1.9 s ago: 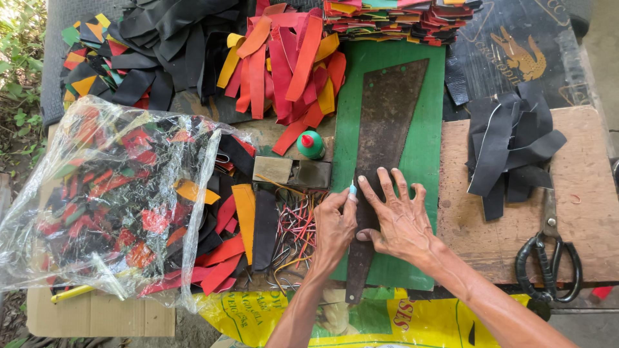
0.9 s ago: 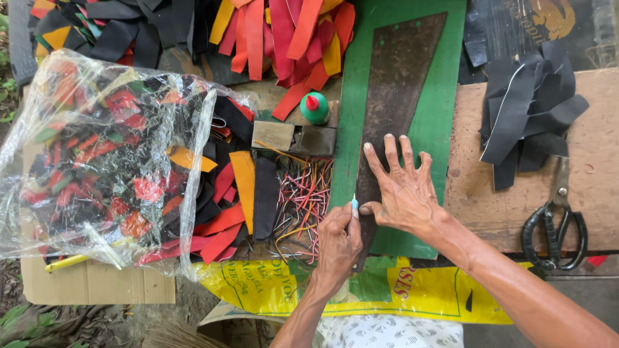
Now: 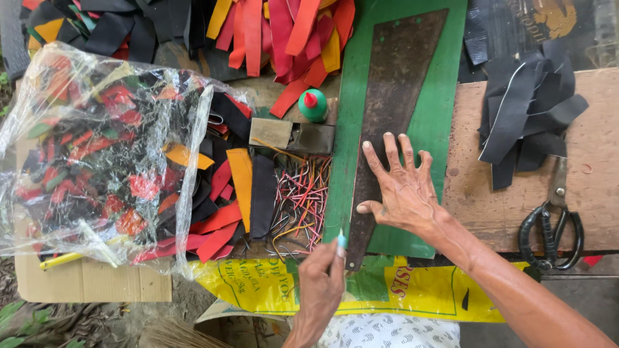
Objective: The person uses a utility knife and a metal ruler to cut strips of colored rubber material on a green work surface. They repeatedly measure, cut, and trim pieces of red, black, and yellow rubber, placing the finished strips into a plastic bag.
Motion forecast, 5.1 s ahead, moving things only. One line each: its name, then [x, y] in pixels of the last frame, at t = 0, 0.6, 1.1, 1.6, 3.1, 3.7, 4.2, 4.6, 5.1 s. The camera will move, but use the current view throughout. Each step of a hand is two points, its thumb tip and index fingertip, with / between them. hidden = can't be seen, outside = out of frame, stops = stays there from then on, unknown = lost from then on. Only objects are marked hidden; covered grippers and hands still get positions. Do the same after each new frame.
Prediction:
light blue utility knife: [341, 244] [355, 159] [357, 161] [356, 182] [353, 170] [356, 160] [356, 170] [349, 236] [319, 257]
rusty saw blade: [392, 104] [392, 104] [392, 104] [392, 104] [392, 104] [392, 104] [392, 104] [392, 104] [381, 113]
left hand: [343, 247]/[346, 235] [356, 160]/[355, 152] [358, 166]/[359, 165] [356, 189]/[357, 187] [352, 175]/[353, 164] [356, 164]/[357, 156] [355, 181]/[357, 175] [348, 242]/[351, 231] [333, 254]/[324, 237]
right hand: [360, 211]/[368, 144] [368, 209]/[367, 146] [373, 209]/[367, 146] [369, 209]/[366, 145] [367, 209]/[365, 148] [369, 207]/[366, 146] [373, 206]/[367, 145] [367, 206]/[365, 145] [371, 180]/[388, 139]

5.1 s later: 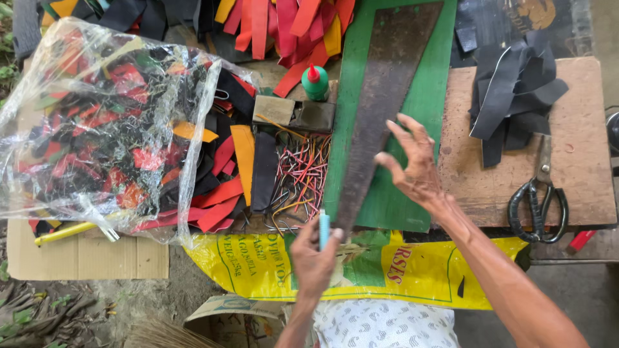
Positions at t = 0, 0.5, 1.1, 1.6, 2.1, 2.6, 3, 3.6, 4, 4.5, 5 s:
light blue utility knife: [324, 230] [285, 204] [355, 195] [344, 198] [335, 196] [309, 222] [266, 233] [254, 230] [325, 233] [328, 218] [297, 196]
rusty saw blade: [383, 99] [371, 83] [401, 79] [401, 79] [401, 79] [401, 79] [401, 79] [401, 79] [401, 79] [396, 82] [386, 73]
red rubber strip: hidden [369, 163] [400, 186] [392, 174] [373, 174] [370, 143] hidden hidden hidden hidden hidden
black rubber strip: [264, 172] [264, 172] [264, 172] [264, 172] [264, 172] [264, 172] [264, 172] [294, 165] [425, 162] [429, 170] [407, 177]
left hand: [337, 227]/[328, 212] [300, 203]/[289, 189] [381, 205]/[364, 193] [369, 201]/[357, 196] [355, 194]/[349, 193] [332, 216]/[323, 216] [272, 224]/[283, 232] [260, 221]/[267, 223] [342, 231]/[338, 235] [348, 218]/[342, 207] [311, 193]/[314, 194]
right hand: [374, 158]/[389, 121] [381, 151]/[391, 128] [408, 158]/[408, 141] [399, 146]/[406, 129] [374, 174]/[372, 161] [373, 142]/[372, 123] [298, 159]/[293, 151] [312, 168]/[308, 159] [420, 204]/[418, 187] [420, 177]/[452, 142] [409, 161]/[417, 146]

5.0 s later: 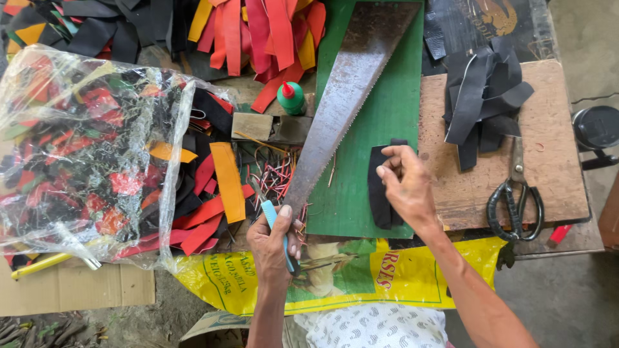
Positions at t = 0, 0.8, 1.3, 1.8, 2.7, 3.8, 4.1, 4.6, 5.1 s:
light blue utility knife: [271, 216] [258, 211] [260, 214] [263, 214] [315, 256] [314, 252] [313, 252] [314, 252] [308, 228]
rusty saw blade: [348, 87] [339, 93] [340, 94] [342, 92] [354, 111] stops
black rubber strip: [379, 187] [369, 157] [341, 193] [333, 179] [333, 179] hidden hidden hidden hidden
left hand: [284, 212]/[288, 212] [273, 208]/[280, 208] [274, 210]/[280, 207] [281, 211]/[284, 201] [329, 249]/[333, 250] [328, 244]/[334, 252] [328, 244]/[334, 252] [329, 244]/[334, 253] [307, 233]/[315, 225]
right hand: [379, 171]/[386, 156] [369, 151]/[374, 131] [346, 199]/[351, 170] [344, 224]/[343, 189] [341, 189]/[339, 154] [340, 182]/[336, 148] [338, 194]/[336, 149] [337, 201]/[338, 148] [340, 200]/[339, 147]

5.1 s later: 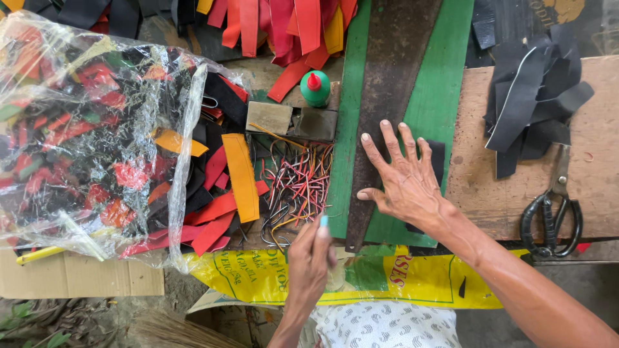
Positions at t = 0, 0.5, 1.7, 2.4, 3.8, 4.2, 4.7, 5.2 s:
light blue utility knife: [324, 224] [351, 156] [351, 157] [352, 158] [351, 156] [351, 156] [352, 161] [348, 166]
left hand: [323, 231]/[332, 221] [353, 160]/[356, 153] [351, 160]/[353, 154] [352, 167]/[354, 157] [352, 158]/[353, 151] [352, 161]/[353, 156] [352, 171]/[354, 167] [348, 168]/[347, 159]
right hand: [360, 195]/[365, 137] [372, 193]/[364, 139] [364, 194]/[362, 142] stops

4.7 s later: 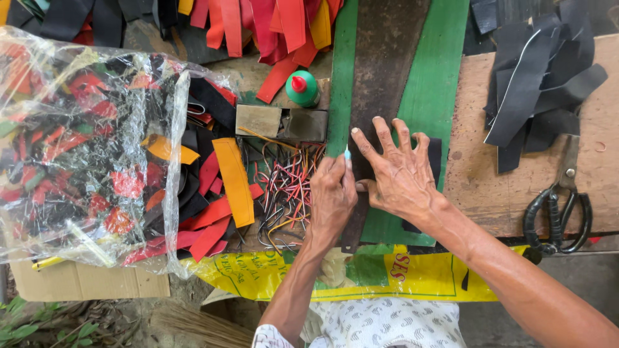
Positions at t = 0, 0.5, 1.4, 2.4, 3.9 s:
light blue utility knife: [347, 157] [343, 161] [346, 152] [340, 175] [320, 239]
left hand: [347, 167]/[349, 162] [342, 164]/[342, 155] [347, 154]/[347, 150] [340, 181]/[339, 169] [330, 236]/[320, 224]

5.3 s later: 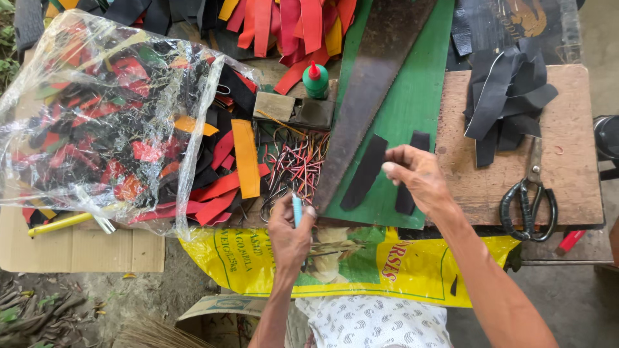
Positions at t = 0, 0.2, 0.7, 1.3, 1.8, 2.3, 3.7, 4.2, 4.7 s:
light blue utility knife: [297, 210] [299, 210] [309, 202] [310, 205] [285, 197] [300, 193] [346, 238] stops
rusty saw blade: [369, 82] [377, 80] [380, 81] [382, 83] [374, 83] [377, 79] [401, 104] [401, 95] [399, 96]
black rubber strip: [364, 173] [364, 173] [370, 176] [476, 110] stops
black rubber strip: [413, 172] [413, 172] [413, 172] [413, 172] [424, 176] [386, 172] hidden hidden hidden
left hand: [309, 207]/[296, 194] [312, 209]/[301, 198] [322, 195]/[311, 186] [325, 200]/[311, 187] [301, 193]/[294, 181] [316, 190]/[315, 189] [360, 233]/[360, 236] stops
right hand: [383, 168]/[383, 156] [385, 162]/[396, 141] [368, 163]/[379, 139] [387, 185]/[387, 164] [409, 200]/[403, 186] [376, 218]/[390, 181] [379, 161]/[384, 135] [381, 159]/[381, 131] [371, 181]/[381, 128]

